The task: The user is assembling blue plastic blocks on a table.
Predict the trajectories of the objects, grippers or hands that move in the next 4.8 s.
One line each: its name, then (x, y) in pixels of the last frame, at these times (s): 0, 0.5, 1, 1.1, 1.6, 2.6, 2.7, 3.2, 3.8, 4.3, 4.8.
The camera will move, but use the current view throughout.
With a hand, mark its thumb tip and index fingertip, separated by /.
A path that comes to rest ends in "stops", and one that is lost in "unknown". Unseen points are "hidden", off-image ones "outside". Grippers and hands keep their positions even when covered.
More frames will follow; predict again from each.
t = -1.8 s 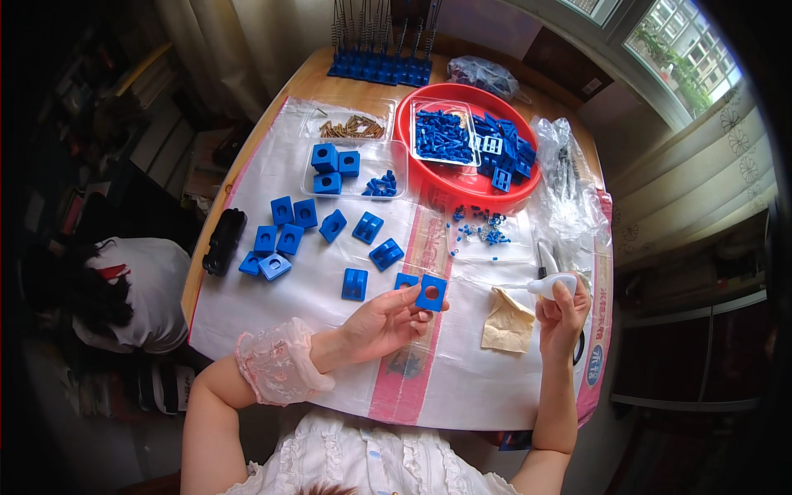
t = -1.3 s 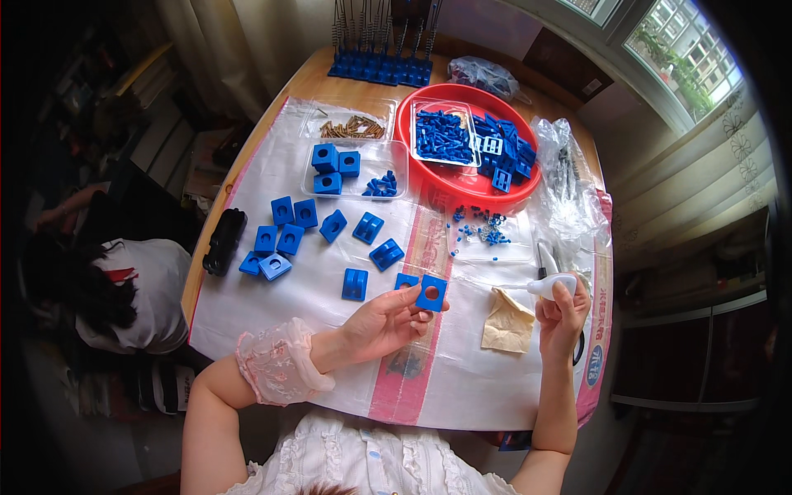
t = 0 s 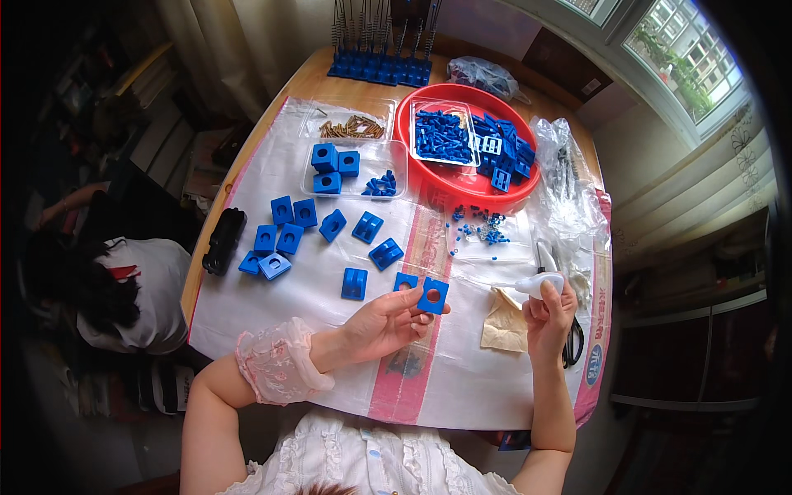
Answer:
blue plate with round hole: (433, 296) (434, 297) (434, 297) (434, 297) (434, 297) (423, 282) stops

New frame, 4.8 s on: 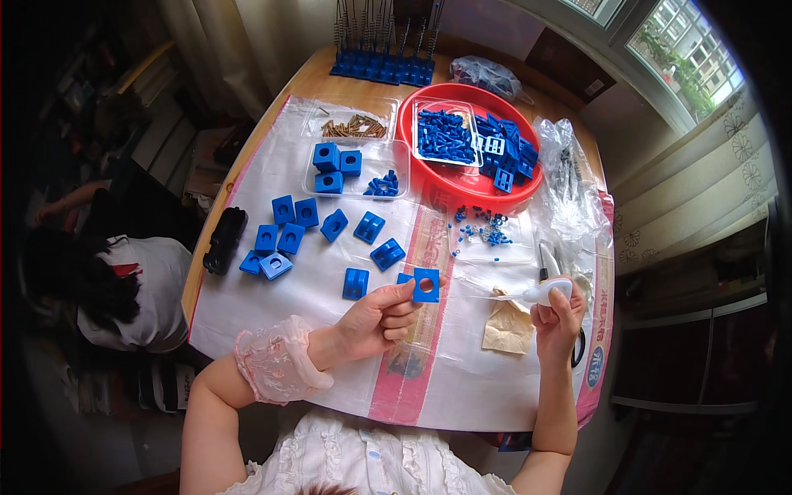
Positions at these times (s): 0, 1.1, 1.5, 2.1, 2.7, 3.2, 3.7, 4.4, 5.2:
small white glue bottle: (548, 292) (535, 296) (534, 296) (534, 296) (535, 296) (563, 278) (571, 271) (558, 258) (499, 270)
right hand: (557, 287)/(551, 291) (543, 291)/(538, 295) (543, 289)/(538, 295) (542, 292)/(538, 295) (542, 293)/(538, 295) (576, 280)/(565, 274) (567, 275)/(573, 263) (549, 264)/(557, 253) (496, 279)/(511, 268)

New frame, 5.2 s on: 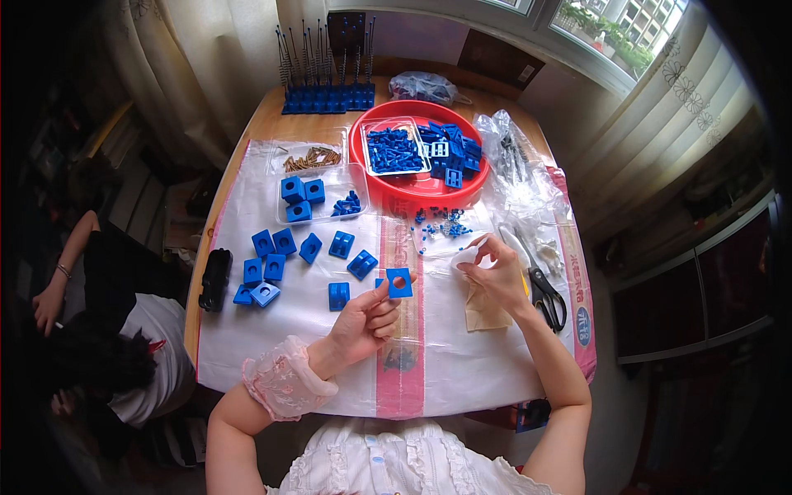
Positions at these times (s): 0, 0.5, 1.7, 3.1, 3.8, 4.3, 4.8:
blue plate with round hole: (398, 282) (400, 283) (404, 291) (416, 307) (437, 295) (425, 292) (420, 297)
blue grooved block: (339, 296) (339, 296) (339, 296) (339, 296) (341, 296) (349, 277) (406, 299)
left hand: (385, 279)/(412, 279) (386, 280)/(413, 279) (383, 288)/(411, 293) (403, 301)/(430, 311) (346, 290)/(322, 287) (349, 275)/(340, 274) (395, 289)/(419, 288)
right hand: (465, 267)/(477, 254) (469, 264)/(482, 246) (401, 314)/(394, 272) (424, 325)/(419, 291) (441, 307)/(448, 284) (430, 309)/(434, 278) (429, 314)/(428, 277)

